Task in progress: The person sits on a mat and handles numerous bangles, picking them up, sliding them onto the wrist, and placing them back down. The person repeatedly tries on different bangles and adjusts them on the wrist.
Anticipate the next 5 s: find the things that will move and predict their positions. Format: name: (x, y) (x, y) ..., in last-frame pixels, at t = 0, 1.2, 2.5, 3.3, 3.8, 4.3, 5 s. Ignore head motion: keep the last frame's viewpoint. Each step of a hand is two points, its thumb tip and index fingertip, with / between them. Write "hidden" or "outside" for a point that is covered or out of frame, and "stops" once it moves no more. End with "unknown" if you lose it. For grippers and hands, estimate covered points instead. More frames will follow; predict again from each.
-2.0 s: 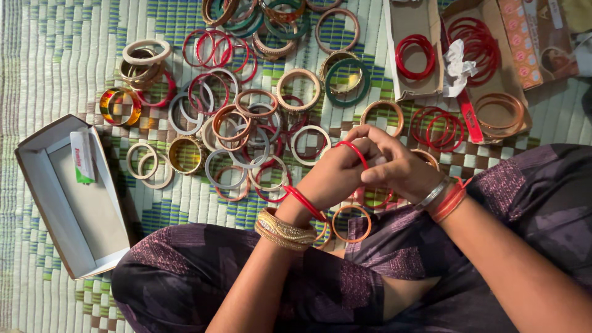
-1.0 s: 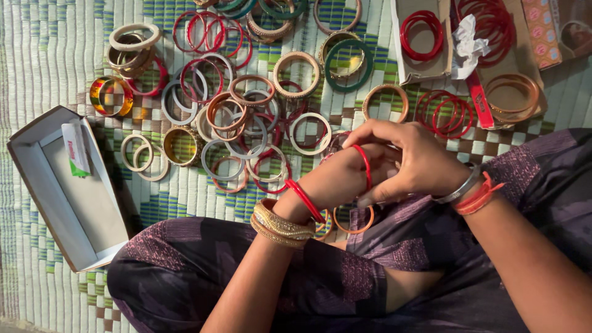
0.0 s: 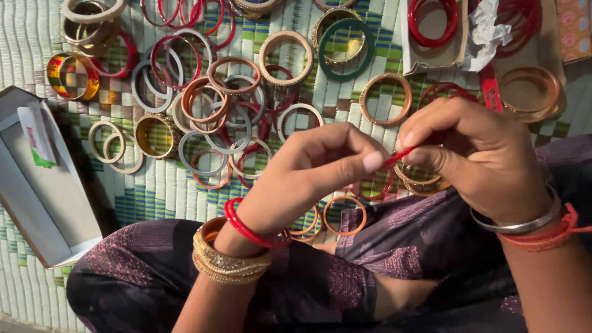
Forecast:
thin red bangle: (400, 156) (391, 134) (373, 133) (358, 164) (357, 175) (357, 177) (362, 173)
left hand: (373, 161)/(379, 168) (374, 181)/(376, 173) (358, 129)/(381, 119) (369, 164)/(377, 158) (358, 198)/(371, 191) (362, 184)/(372, 183) (376, 173)/(384, 163)
right hand: (408, 158)/(412, 141) (425, 154)/(440, 133) (359, 172)/(357, 107) (338, 204)/(325, 143) (350, 219)/(326, 156) (346, 220)/(327, 156) (340, 213)/(318, 159)

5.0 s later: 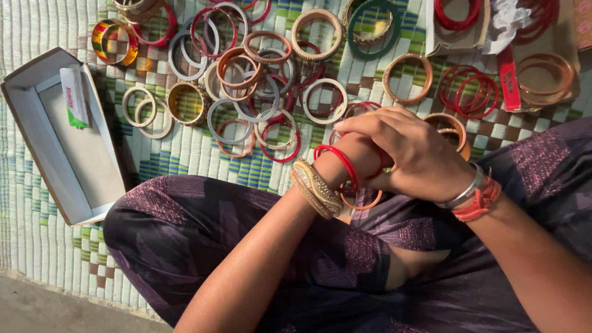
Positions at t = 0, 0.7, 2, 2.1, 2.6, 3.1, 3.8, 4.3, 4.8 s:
thin red bangle: (377, 155) (322, 110) (59, 41) (90, 102) (88, 131) (185, 74) (215, 51) (248, 52) (282, 65)
left hand: (388, 162)/(397, 153) (364, 87)/(367, 80) unknown
right hand: (358, 186)/(343, 127) (362, 129)/(391, 50) unknown

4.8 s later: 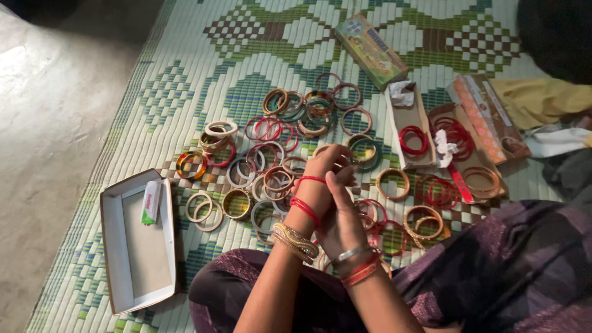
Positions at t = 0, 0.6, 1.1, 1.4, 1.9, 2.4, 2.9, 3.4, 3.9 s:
thin red bangle: (313, 182) (321, 193) (316, 193) (314, 194) (305, 194) (300, 193) (296, 194) (297, 194) (301, 192)
left hand: (353, 172)/(349, 160) (356, 158)/(360, 146) (358, 170)/(354, 157) (355, 159)/(356, 148) (348, 150)/(346, 141) (329, 145)/(331, 141) (331, 147)/(326, 140) (326, 144)/(329, 139) (339, 151)/(336, 147)
right hand: (334, 176)/(309, 172) (345, 188)/(317, 170) (338, 185)/(317, 174) (337, 186)/(306, 177) (326, 188)/(302, 180) (321, 184)/(295, 182) (321, 188)/(293, 183) (317, 190)/(292, 186) (321, 187)/(298, 183)

